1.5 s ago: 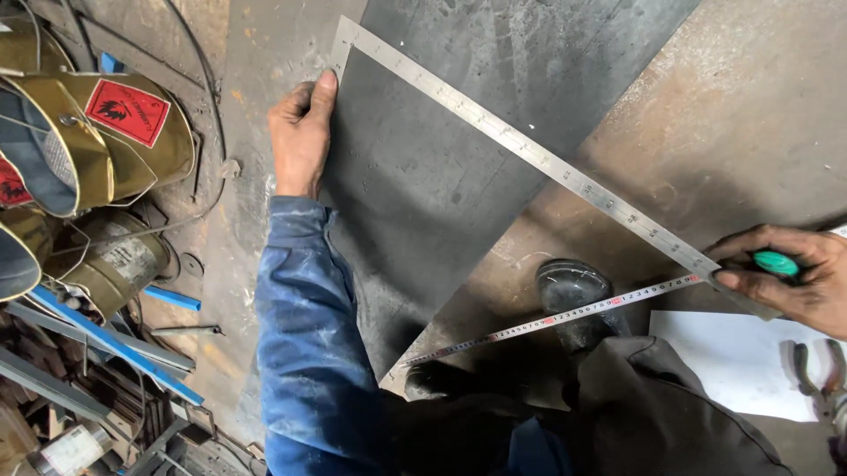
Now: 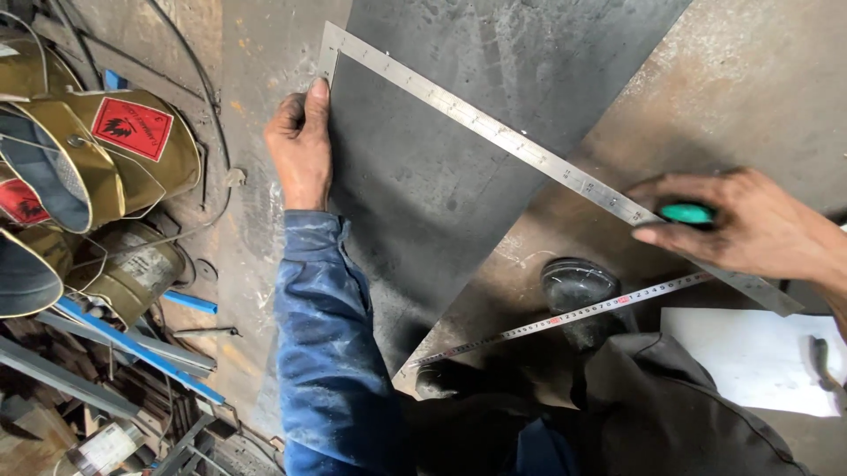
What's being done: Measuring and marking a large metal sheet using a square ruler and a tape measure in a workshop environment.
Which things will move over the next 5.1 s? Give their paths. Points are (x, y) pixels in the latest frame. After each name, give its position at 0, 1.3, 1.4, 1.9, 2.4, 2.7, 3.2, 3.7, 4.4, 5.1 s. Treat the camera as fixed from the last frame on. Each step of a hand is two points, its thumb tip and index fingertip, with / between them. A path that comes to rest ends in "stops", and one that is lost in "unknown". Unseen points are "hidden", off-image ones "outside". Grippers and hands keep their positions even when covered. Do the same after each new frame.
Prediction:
steel L-shaped square ruler: (500, 134) (500, 130) (501, 130) (502, 131) (500, 123) (485, 114) (461, 102) (463, 102) (467, 106) (472, 115)
green marker pen: (686, 214) (637, 171) (636, 169) (637, 169) (647, 167) (648, 167) (657, 169) (648, 175) (643, 175) (630, 168)
left hand: (319, 88)/(325, 109) (325, 87)/(327, 105) (325, 86)/(327, 104) (338, 85)/(323, 114) (320, 91)/(328, 108) (318, 91)/(319, 111) (307, 94)/(309, 112) (317, 92)/(315, 87) (313, 90)/(308, 114) (314, 92)/(307, 123)
right hand: (640, 247)/(631, 207) (584, 203)/(577, 165) (585, 202)/(578, 165) (590, 200)/(584, 169) (600, 196)/(592, 166) (604, 194)/(594, 162) (616, 189)/(615, 161) (613, 190)/(618, 168) (600, 194)/(596, 168) (589, 200)/(578, 168)

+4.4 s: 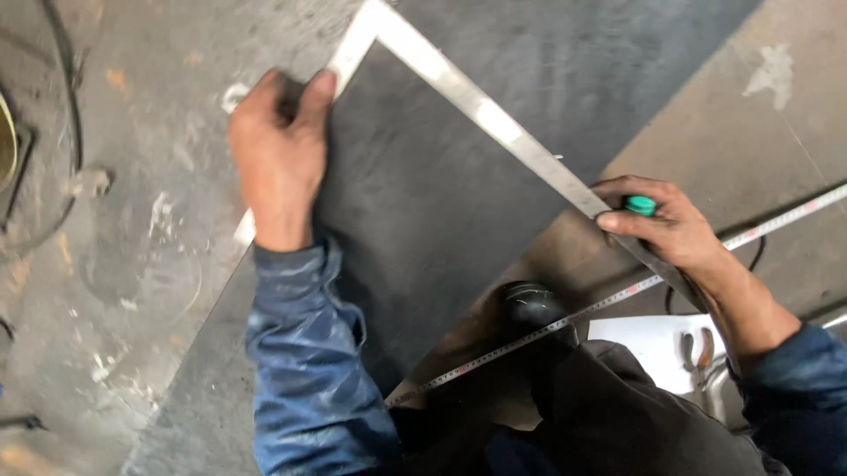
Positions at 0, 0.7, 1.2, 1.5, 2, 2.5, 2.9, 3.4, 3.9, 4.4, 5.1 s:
steel L-shaped square ruler: (503, 127) (509, 137) (512, 145) (497, 133) (493, 119) (473, 119) (478, 128) (491, 129) (513, 141) stops
green marker pen: (639, 206) (633, 200) (638, 205) (647, 200) (662, 178) (625, 178) (628, 189) (621, 187) (619, 187) (623, 184) (626, 182)
long dark metal sheet: (443, 185) (443, 185) (443, 185) (443, 185) (428, 208) (425, 211) (436, 205) (437, 194) stops
left hand: (329, 78)/(306, 107) (328, 80)/(305, 118) (317, 101)/(296, 112) (328, 125)/(282, 110) (306, 136)/(280, 119) (310, 132)/(274, 106) (314, 127)/(272, 92) (329, 119)/(300, 90) (345, 112)/(322, 86) (351, 106)/(322, 80) (419, 111)/(310, 89)
right hand: (603, 222)/(589, 199) (601, 226)/(581, 198) (599, 226)/(596, 198) (614, 218)/(612, 198) (633, 191)/(641, 190) (602, 187)/(613, 195) (594, 202)/(606, 206) (583, 202)/(596, 206) (588, 202)/(594, 199) (592, 198)/(601, 202) (594, 199)/(597, 198)

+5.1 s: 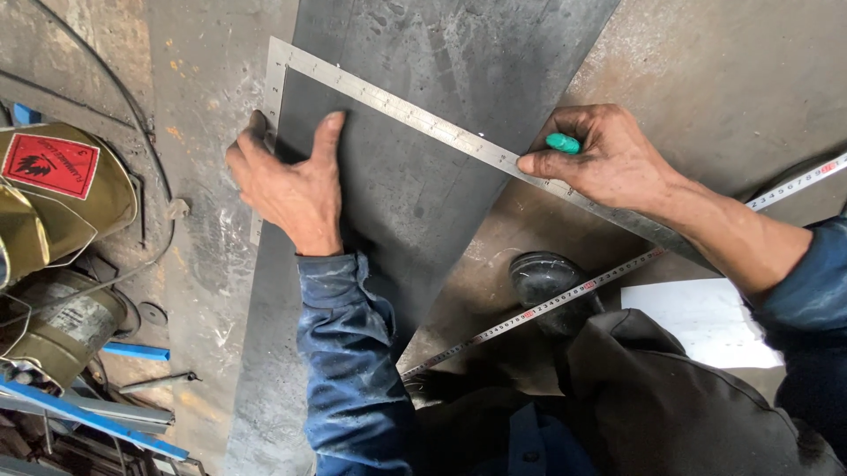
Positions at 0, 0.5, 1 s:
left hand: (340, 116)/(249, 120) (366, 112)/(251, 116) (366, 110)/(252, 117)

